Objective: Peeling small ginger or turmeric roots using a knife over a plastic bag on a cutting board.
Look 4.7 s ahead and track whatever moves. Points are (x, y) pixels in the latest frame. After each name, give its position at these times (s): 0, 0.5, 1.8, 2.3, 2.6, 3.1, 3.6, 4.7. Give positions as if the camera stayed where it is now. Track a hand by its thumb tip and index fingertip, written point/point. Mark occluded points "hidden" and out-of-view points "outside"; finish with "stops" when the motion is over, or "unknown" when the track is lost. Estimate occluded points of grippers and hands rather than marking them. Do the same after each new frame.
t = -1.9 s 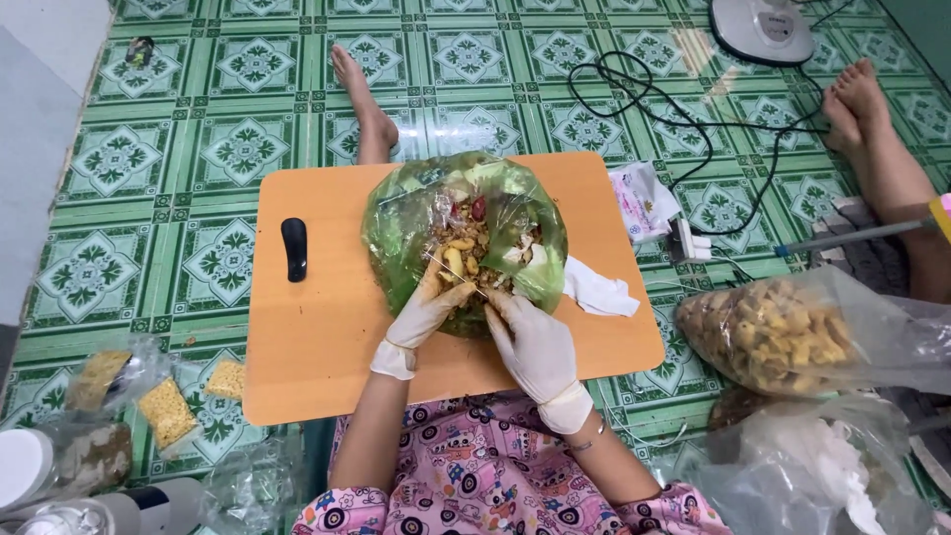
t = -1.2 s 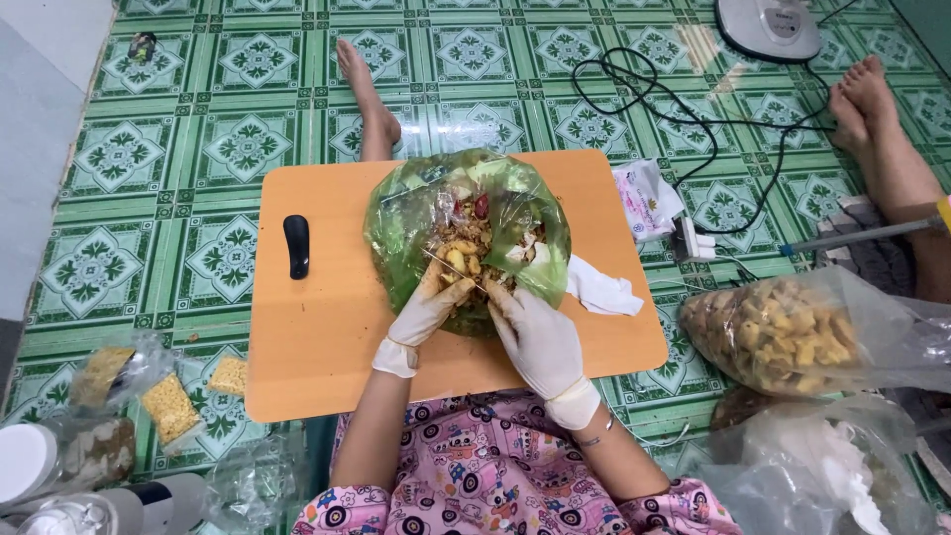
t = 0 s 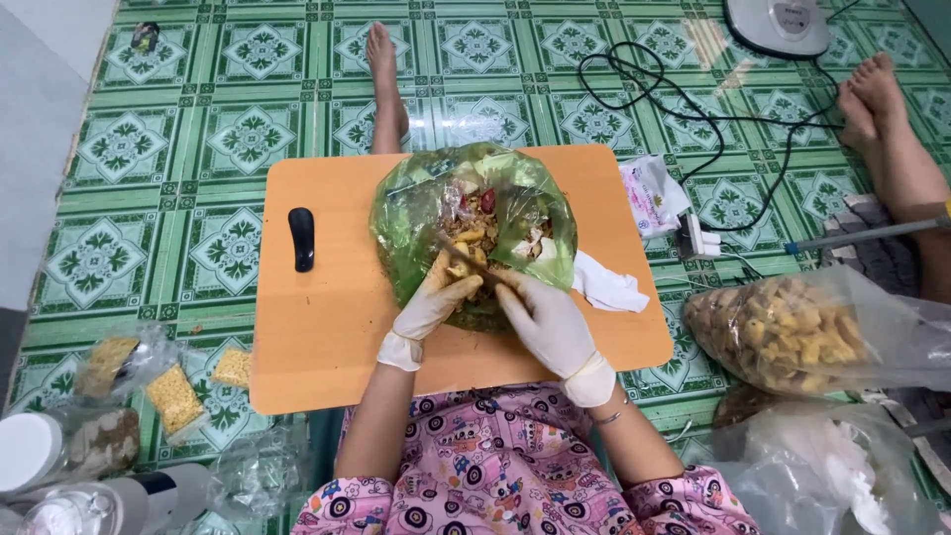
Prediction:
small knife with orange handle: (475, 265) (466, 267) (465, 271) stops
right hand: (502, 292)/(499, 275) (490, 297)/(495, 300) (487, 293)/(490, 286) (485, 294)/(488, 286) (486, 295)/(485, 290) (485, 300)/(487, 302) (488, 301)/(491, 305) (491, 298)/(496, 295)

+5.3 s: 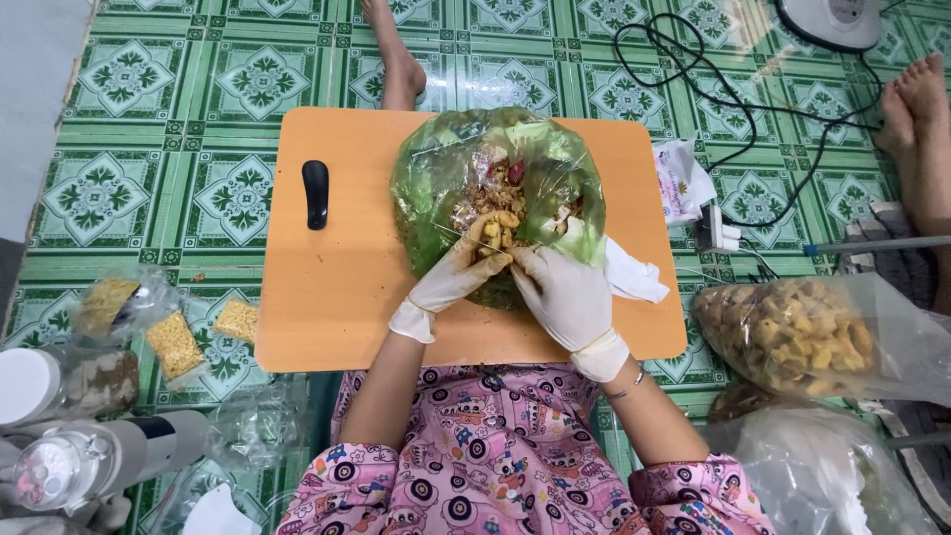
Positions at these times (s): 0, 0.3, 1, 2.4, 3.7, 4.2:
small knife with orange handle: (483, 245) (485, 241) (485, 247) (483, 241) (490, 244) (494, 229)
right hand: (519, 273)/(517, 258) (519, 262)/(517, 244) (520, 267)/(517, 247) (523, 251)/(509, 231) (520, 258)/(520, 251) (531, 245)/(528, 230)

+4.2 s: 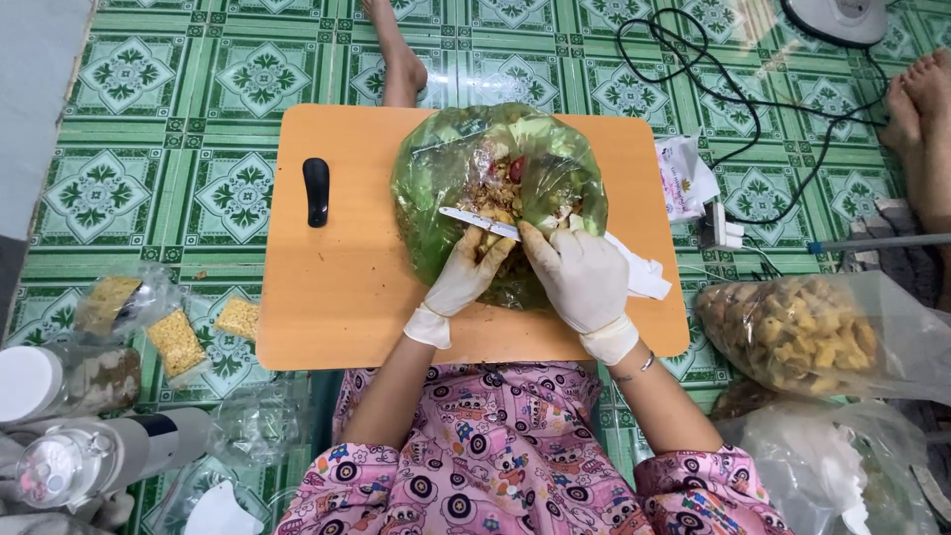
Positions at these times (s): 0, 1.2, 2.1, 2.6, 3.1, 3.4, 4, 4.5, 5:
small knife with orange handle: (495, 227) (511, 243) (509, 217) (607, 235) (495, 251) (533, 228) (515, 238) (534, 214) (550, 217)
left hand: (510, 245)/(508, 222) (515, 259)/(504, 225) (518, 260)/(499, 204) (505, 254)/(501, 216) (516, 280)/(501, 213) (509, 275)/(495, 213) (493, 260)/(489, 222) (513, 268)/(507, 202) (514, 267)/(507, 194)
right hand: (532, 243)/(529, 228) (530, 263)/(541, 238) (521, 247)/(528, 245) (586, 242)/(586, 244) (523, 266)/(533, 287) (538, 248)/(545, 265) (529, 255)/(544, 275) (546, 240)/(559, 260) (564, 246)/(573, 246)

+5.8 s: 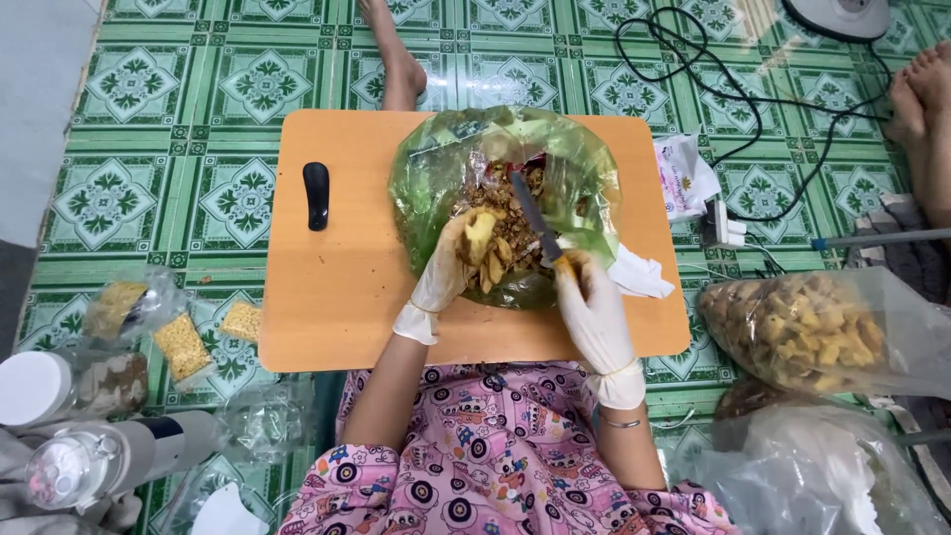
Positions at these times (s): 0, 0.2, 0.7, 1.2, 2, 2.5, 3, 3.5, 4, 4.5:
small knife with orange handle: (541, 230) (541, 239) (510, 254) (503, 266) (502, 263) (504, 255) (522, 249) (511, 225) (535, 257) (494, 207)
left hand: (464, 216)/(490, 203) (460, 224)/(486, 211) (467, 227)/(491, 212) (506, 274)/(492, 214) (504, 277)/(495, 219) (500, 285)/(490, 235) (501, 275)/(492, 237) (501, 265)/(481, 228) (497, 255)/(476, 227) (500, 267)/(485, 227)
right hand: (565, 271)/(557, 262) (553, 276)/(548, 267) (532, 283)/(533, 273) (525, 288)/(525, 274) (530, 294)/(527, 279) (527, 286)/(526, 267) (539, 273)/(549, 257) (535, 255)/(531, 248) (556, 279)/(549, 281) (514, 258)/(513, 220)

